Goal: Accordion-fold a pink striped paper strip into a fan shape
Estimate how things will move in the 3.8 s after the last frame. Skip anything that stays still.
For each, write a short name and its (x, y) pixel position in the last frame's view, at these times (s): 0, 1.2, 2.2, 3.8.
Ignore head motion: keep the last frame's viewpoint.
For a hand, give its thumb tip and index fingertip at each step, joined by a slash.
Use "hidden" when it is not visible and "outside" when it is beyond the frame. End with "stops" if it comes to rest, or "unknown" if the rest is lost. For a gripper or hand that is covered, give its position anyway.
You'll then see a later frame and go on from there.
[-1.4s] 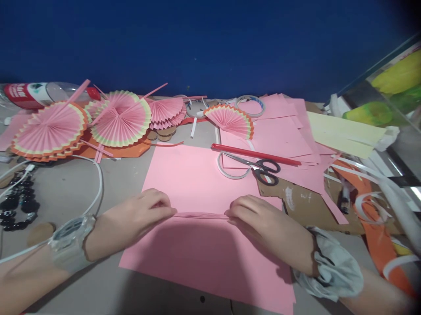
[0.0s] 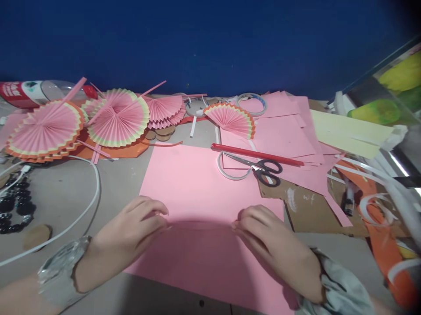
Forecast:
pink pleated paper strip with orange and yellow striped ends: (201, 225) (205, 206) (202, 220) (201, 224)
left hand: (160, 223)/(168, 225) (180, 209)/(178, 212) (184, 222)/(172, 221) unknown
right hand: (241, 228)/(237, 232) (230, 212)/(231, 206) (231, 219)/(231, 225) (246, 224)/(236, 227)

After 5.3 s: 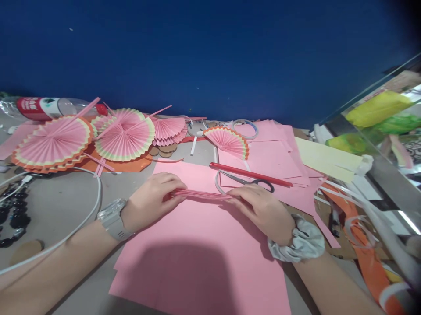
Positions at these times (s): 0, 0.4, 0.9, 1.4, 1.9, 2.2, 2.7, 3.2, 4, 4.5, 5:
pink pleated paper strip with orange and yellow striped ends: (205, 195) (210, 196) (214, 216) (214, 220) (221, 195) (223, 198) (229, 213) (224, 226) (204, 229) (189, 220) (184, 208)
left hand: (185, 194)/(186, 193) (187, 197)/(183, 197) (206, 228)/(205, 231) (208, 230)/(210, 233) (193, 207)/(196, 195) (191, 207)/(195, 202) (195, 214)/(198, 208) (192, 207)/(188, 180) (208, 216)/(200, 241) (195, 207)/(190, 225) (191, 190)/(195, 215)
right hand: (230, 198)/(230, 197) (235, 198)/(234, 193) (238, 200)/(236, 198) (239, 206)/(231, 203) (254, 181)/(244, 187) (246, 192)/(238, 185) (237, 201)/(229, 205) (236, 220)/(228, 218) (214, 244)/(214, 224) (221, 227)/(223, 217) (216, 221)/(210, 214)

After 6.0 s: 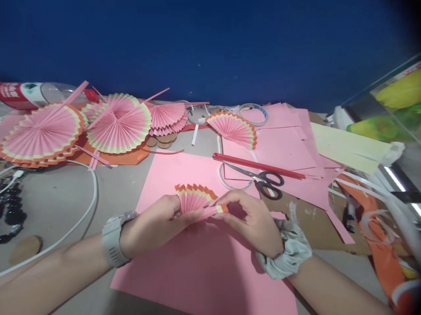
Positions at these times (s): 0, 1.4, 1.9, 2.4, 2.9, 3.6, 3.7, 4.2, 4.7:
pink pleated paper strip with orange and yellow striped ends: (199, 208) (193, 218) (196, 223) (195, 206) (196, 210) (201, 213) (203, 213) (201, 200) (201, 206)
right hand: (214, 215)/(217, 206) (226, 219)/(226, 214) (227, 221)/(226, 217) (214, 219)/(206, 215) (211, 222)/(208, 223) (216, 223)/(209, 231) (216, 219)/(210, 228) (214, 210)/(210, 208) (209, 216)/(201, 208)

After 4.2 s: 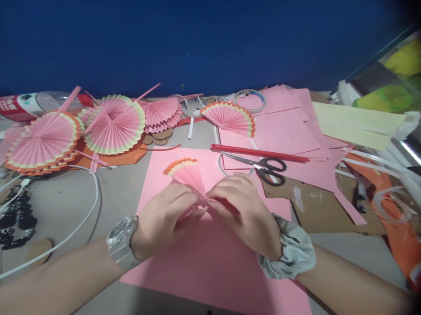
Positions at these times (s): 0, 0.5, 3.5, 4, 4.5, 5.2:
pink pleated paper strip with orange and yellow striped ends: (199, 192) (201, 198) (215, 211) (218, 216) (206, 194) (192, 180)
left hand: (199, 211)/(200, 210) (196, 197)/(190, 201) (200, 209)/(198, 226) (208, 203)/(212, 207) (200, 187)/(205, 203) (183, 171)/(187, 182)
right hand: (213, 200)/(209, 199) (209, 207)/(201, 200) unknown

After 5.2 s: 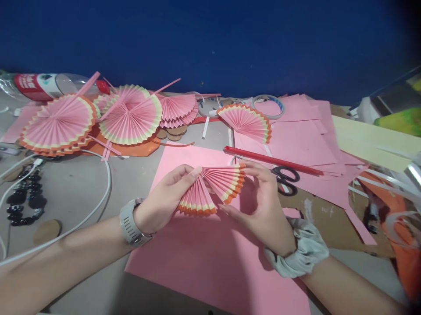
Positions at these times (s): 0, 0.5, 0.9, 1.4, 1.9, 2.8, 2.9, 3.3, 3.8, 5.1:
pink pleated paper strip with orange and yellow striped ends: (207, 179) (206, 182) (202, 184) (202, 191) (201, 190) (201, 194) (202, 194) (203, 195) (204, 197) (236, 265)
left hand: (201, 169)/(201, 181) (202, 169)/(204, 183) (202, 170)/(200, 182) (203, 170)/(207, 173) (199, 165)/(202, 171) (200, 168)/(206, 172) (200, 168)/(206, 173) (202, 171)/(207, 174) (211, 179)/(217, 187) (251, 247)/(250, 263)
right hand: (224, 204)/(244, 168) (223, 199)/(232, 169) (227, 201)/(223, 183) (219, 210)/(213, 193) (219, 207)/(216, 180) (213, 213)/(213, 185) (213, 213)/(214, 186) (213, 213)/(215, 186) (212, 220)/(210, 189) (238, 221)/(240, 225)

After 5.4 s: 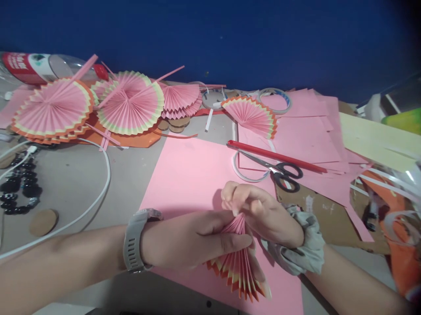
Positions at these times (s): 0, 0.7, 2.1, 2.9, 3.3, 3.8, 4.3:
pink pleated paper strip with orange and yellow striped ends: (239, 257) (236, 237) (220, 215) (239, 258) (241, 265) (243, 268) (239, 269)
right hand: (253, 207)/(240, 217) (231, 191)/(230, 204) (233, 190)/(213, 175) (239, 208)/(231, 218) (241, 213)/(239, 222) (242, 208)/(237, 218) (237, 213)/(238, 219)

